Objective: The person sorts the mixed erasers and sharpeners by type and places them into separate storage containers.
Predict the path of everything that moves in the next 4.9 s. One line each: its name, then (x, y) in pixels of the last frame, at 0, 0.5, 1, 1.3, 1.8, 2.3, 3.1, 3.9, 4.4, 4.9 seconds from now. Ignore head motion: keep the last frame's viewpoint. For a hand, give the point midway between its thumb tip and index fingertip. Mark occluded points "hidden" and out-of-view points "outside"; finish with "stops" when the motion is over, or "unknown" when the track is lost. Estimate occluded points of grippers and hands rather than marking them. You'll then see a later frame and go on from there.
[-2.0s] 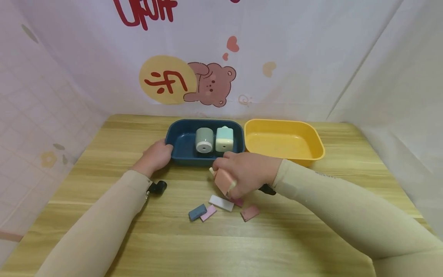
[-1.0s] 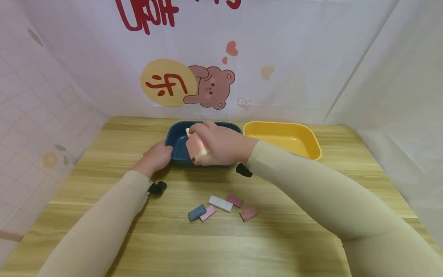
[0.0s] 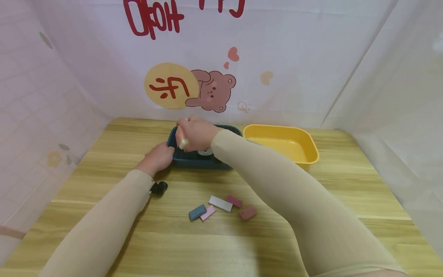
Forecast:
pink and cream pencil sharpener: (181, 138) (181, 143) (183, 147) (183, 148) (183, 147) (183, 147) (185, 144) stops
right hand: (180, 137) (179, 144) (182, 146) (183, 147) (184, 147) (184, 147) (182, 139) (241, 118) (290, 123) (305, 134)

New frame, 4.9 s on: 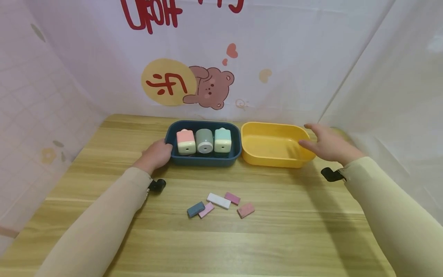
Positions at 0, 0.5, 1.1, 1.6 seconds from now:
right hand: (303, 133) (300, 141) (302, 144) (307, 143)

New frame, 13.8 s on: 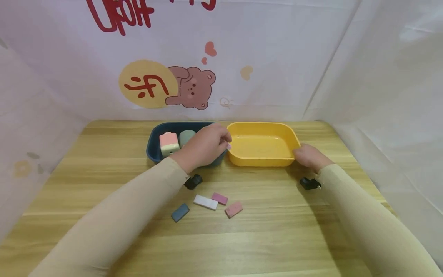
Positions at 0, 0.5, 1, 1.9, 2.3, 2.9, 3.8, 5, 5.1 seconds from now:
light pink eraser: (228, 146) (238, 143) (240, 149) (242, 154) (244, 145) (248, 147) (246, 148) (241, 148) (241, 148)
left hand: (231, 145) (240, 139) (243, 146) (246, 150) (248, 144) (253, 142) (255, 140) (183, 213) (183, 213)

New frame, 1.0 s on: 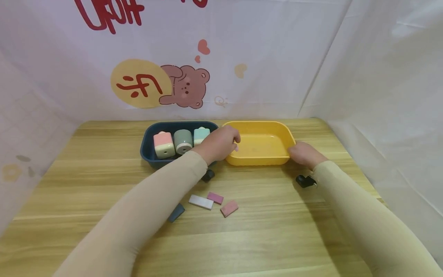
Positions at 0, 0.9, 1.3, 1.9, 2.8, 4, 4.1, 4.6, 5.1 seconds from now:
blue eraser: (176, 213) (176, 213) (176, 213) (176, 213) (176, 213) (177, 210) (177, 210) (177, 209) (192, 191)
left hand: (238, 145) (241, 149) (243, 143) (248, 141) (250, 139) (178, 214) (178, 214) (176, 214) (191, 196)
right hand: (291, 150) (296, 141) stops

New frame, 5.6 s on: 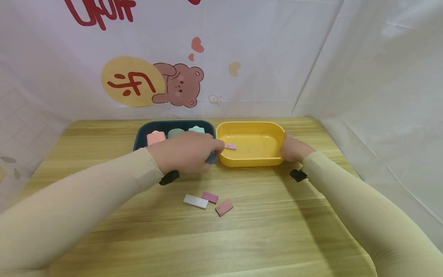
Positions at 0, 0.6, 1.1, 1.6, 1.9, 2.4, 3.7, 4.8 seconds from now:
blue eraser: (213, 158) (244, 137) (250, 137) (244, 146) (242, 149) (241, 151) (234, 153) (244, 153)
left hand: (212, 163) (244, 139) (251, 139) (245, 145) (242, 148) (241, 151) (234, 149) (249, 146)

